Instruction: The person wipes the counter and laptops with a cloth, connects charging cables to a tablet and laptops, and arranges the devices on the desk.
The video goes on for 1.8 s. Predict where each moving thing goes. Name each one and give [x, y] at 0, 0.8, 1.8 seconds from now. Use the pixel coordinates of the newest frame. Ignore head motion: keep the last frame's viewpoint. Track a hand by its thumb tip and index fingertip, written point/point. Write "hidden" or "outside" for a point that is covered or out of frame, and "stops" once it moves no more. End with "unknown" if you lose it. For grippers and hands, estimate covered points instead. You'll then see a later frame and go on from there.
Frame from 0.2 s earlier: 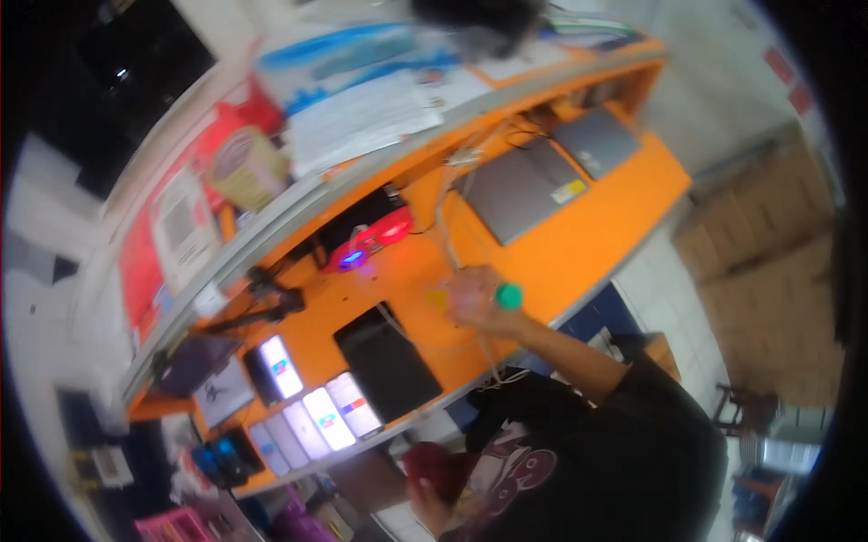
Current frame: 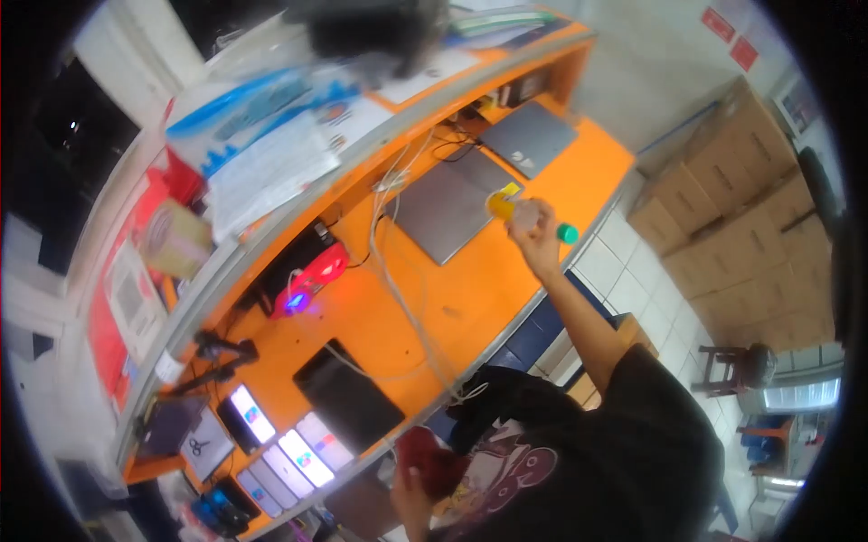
dark red cloth: [430, 462] [541, 325] [439, 466]
left hand: [412, 470]/[406, 459] [542, 332]/[526, 334] outside/[447, 518]
right hand: [504, 229]/[523, 204] [492, 102]/[491, 88] [420, 463]/[409, 454]

